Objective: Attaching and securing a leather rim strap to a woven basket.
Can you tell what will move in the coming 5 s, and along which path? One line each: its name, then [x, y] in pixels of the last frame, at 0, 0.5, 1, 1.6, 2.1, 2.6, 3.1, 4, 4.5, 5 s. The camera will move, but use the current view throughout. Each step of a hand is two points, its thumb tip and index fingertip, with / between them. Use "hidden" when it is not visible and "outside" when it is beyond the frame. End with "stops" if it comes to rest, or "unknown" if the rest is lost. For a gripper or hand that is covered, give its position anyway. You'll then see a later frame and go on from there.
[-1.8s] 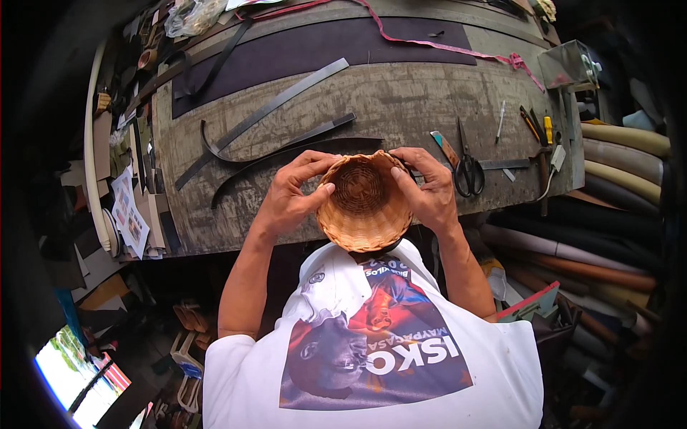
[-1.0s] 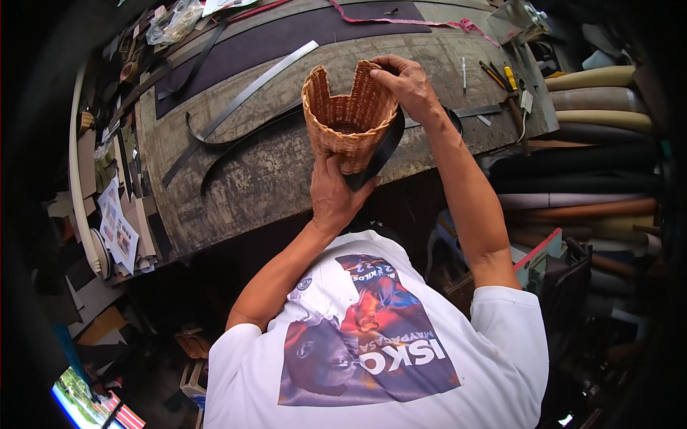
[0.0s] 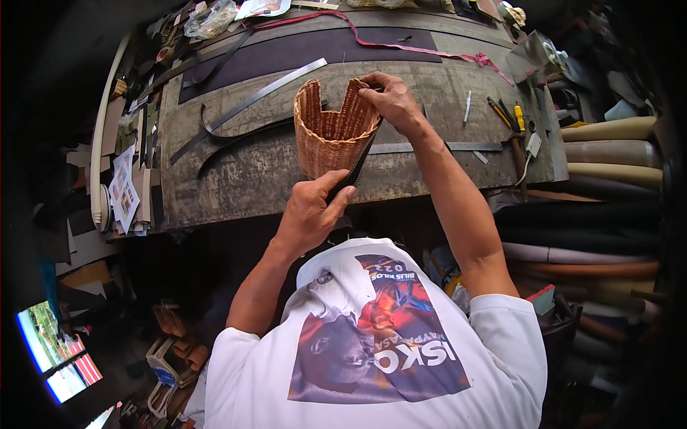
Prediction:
woven wicker basket: [336, 131] [323, 141] [334, 139] [335, 145] [337, 157] [336, 155] [331, 147] stops
black leather rim strap: [359, 166] [354, 169] [344, 172] [283, 173] [301, 156] [295, 123] [311, 104] [341, 105] [344, 110] [349, 119]
left hand: [356, 193]/[354, 178] [341, 215]/[341, 196] [315, 210]/[312, 197] [244, 168]/[245, 161] [292, 135]/[294, 128] [292, 137]/[286, 122] [305, 138]/[306, 116] [301, 88]/[338, 108] [315, 90]/[347, 111] [334, 117]/[342, 120]
right hand: [361, 91]/[357, 85] [345, 99]/[342, 92] [354, 98]/[348, 90] [354, 113]/[351, 103] [363, 127]/[357, 113] [361, 127]/[355, 112] [354, 128]/[347, 113] [350, 129]/[350, 110] [348, 131]/[362, 117] [345, 134]/[357, 128]

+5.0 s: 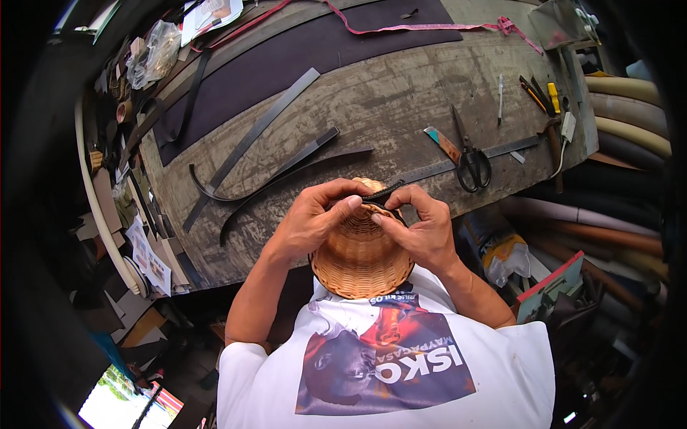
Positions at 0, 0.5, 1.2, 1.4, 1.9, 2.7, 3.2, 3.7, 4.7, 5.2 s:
woven wicker basket: [362, 240] [367, 224] [371, 222] [371, 223] [369, 226] [366, 229] [358, 240] [363, 243] [362, 234] [363, 226]
black leather rim strap: [380, 195] [376, 206] [378, 210] [378, 212] [377, 212] [377, 211] [364, 201] [354, 196] [354, 183] [357, 176]
left hand: [362, 202]/[371, 195] [356, 213]/[363, 207] [352, 212]/[362, 206] [351, 211]/[363, 204] [353, 210]/[367, 202] [355, 208]/[367, 201] [323, 173]/[362, 171] [330, 237]/[320, 213] [327, 213]/[329, 188] [346, 279]/[334, 256]
right hand: [379, 219]/[392, 206] [370, 231]/[408, 188] [404, 215]/[397, 201] [401, 225]/[395, 211] [400, 223]/[398, 212] [412, 228]/[401, 217] [386, 228]/[384, 201] [395, 215]/[392, 189] [399, 209]/[405, 187] [401, 208]/[406, 184]

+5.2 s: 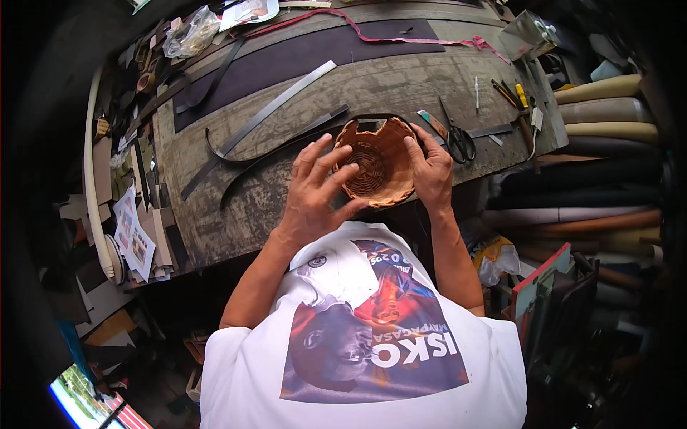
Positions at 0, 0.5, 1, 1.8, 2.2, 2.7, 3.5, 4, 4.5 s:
woven wicker basket: [377, 162] [370, 142] [370, 123] [371, 115] [370, 114] [365, 117] [357, 119] [367, 134] [366, 129]
black leather rim strap: [374, 116] [367, 99] [380, 130] [385, 101] [381, 92] [378, 84] [366, 98] [386, 157] [386, 148]
left hand: [365, 199]/[357, 169] [366, 192]/[369, 179] [362, 137]/[364, 126] [371, 107]/[366, 99] [368, 101]/[360, 93] [367, 91]/[357, 89] [351, 111]/[347, 101] [368, 169]/[373, 152] [369, 158]/[368, 144]
right hand: [410, 138]/[411, 125] [440, 145]/[438, 131] [421, 180]/[421, 171] [412, 196]/[414, 187] [398, 174]/[408, 153] [377, 159]/[397, 119] [372, 170]/[396, 127] [387, 191]/[402, 143] [386, 186]/[401, 138]

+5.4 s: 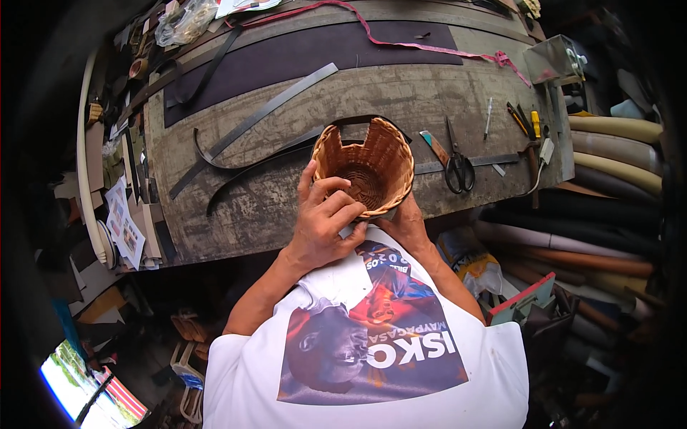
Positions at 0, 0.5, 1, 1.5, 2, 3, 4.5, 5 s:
woven wicker basket: [364, 169] [360, 155] [361, 153] [322, 164] [247, 188] [230, 188] [232, 191] [236, 196]
black leather rim strap: [378, 214] [371, 185] [378, 173] [314, 164] [247, 185] [237, 186] [236, 192] [224, 201]
white printed paper sheets: [247, 5] [247, 5] [247, 5] [247, 5] [247, 5] outside outside outside
left hand: [360, 221]/[363, 210] [354, 195]/[357, 181] [363, 186]/[355, 176] [306, 190]/[296, 184] [244, 212]/[236, 212] [219, 221]/[217, 232] [215, 224]/[213, 238] [209, 226]/[205, 238]
right hand: [373, 219]/[392, 175] [392, 203]/[410, 164] [440, 182]/[450, 166] [442, 181]/[452, 166] [396, 130]/[395, 127] outside outside outside

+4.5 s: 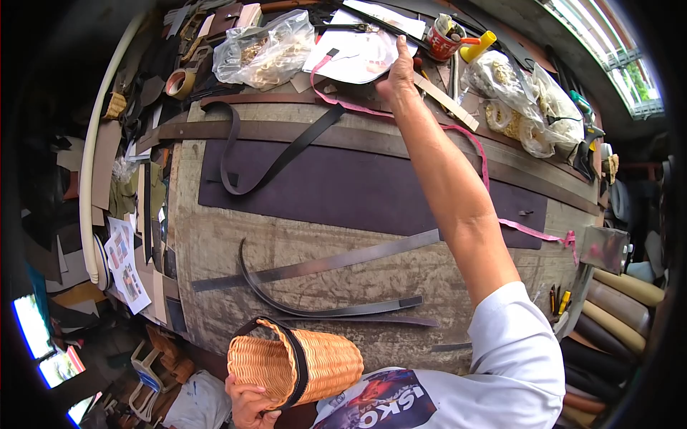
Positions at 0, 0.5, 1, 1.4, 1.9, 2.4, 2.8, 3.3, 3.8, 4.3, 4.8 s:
woven wicker basket: [295, 364] [296, 366] [298, 365] [299, 364] [296, 364] [294, 364] [295, 366] [298, 372] [315, 379] [328, 373] [329, 372]
black leather rim strap: [299, 367] [282, 369] [278, 368] [284, 368] [291, 368] [293, 366] [290, 368] [300, 366] [307, 355] [328, 348] [334, 344]
yellow and black thread snips: hidden hidden hidden hidden hidden hidden hidden [459, 304] [436, 337] [373, 338] [373, 335]
white printed paper sheets: [363, 45] [373, 31] [372, 32] [371, 34] [367, 27] [353, 34] [363, 28] [365, 71] stops
left hand: [284, 411]/[271, 406] [274, 408]/[262, 405] [269, 408]/[262, 405] [275, 410]/[265, 406] [278, 409]/[267, 405] [280, 411]/[268, 407] [284, 416]/[271, 406] [286, 388]/[274, 380] [303, 370]/[290, 349] [321, 358]/[311, 341] [328, 357]/[322, 340]
right hand: [403, 33]/[383, 33] [366, 13]/[385, 22] [355, 15]/[384, 31] [381, 17]/[371, 25] [405, 3]/[378, 4] [365, 75]/[384, 39] [360, 62]/[397, 30] [463, 320]/[453, 296] [434, 345]/[437, 340] [359, 345]/[363, 332] [355, 341]/[363, 333]

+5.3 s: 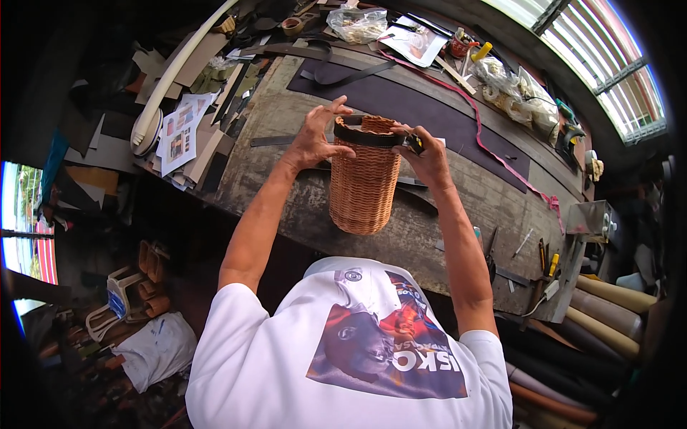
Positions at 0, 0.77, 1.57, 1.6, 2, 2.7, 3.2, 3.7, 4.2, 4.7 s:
woven wicker basket: [364, 176] [367, 179] [346, 175] [343, 176] [332, 178] [322, 176] [324, 176] [330, 175] [356, 187] [367, 194]
black leather rim strap: [369, 138] [371, 145] [352, 135] [350, 135] [333, 138] [330, 135] [333, 134] [336, 136] [369, 148] [379, 173]
yellow and black thread snips: [415, 143] [422, 148] [430, 154] [428, 158] [383, 159] [356, 134] [360, 131] [377, 138] [418, 166] [423, 226]
left hand: [356, 147]/[356, 110] [346, 147]/[353, 132] [349, 142]/[349, 126] [341, 142]/[342, 128] [321, 148]/[319, 137] [335, 148]/[336, 123] [339, 144]/[338, 125] [322, 152]/[320, 108] [361, 171]/[371, 120] [367, 189]/[385, 139]
right hand: [395, 149]/[403, 135] [403, 155]/[409, 139] [404, 154]/[415, 137] [403, 158]/[413, 142] [367, 166]/[375, 150] [344, 144]/[350, 127] [344, 143]/[360, 128] [359, 147]/[372, 134] [399, 166]/[409, 146] [397, 229]/[416, 215]

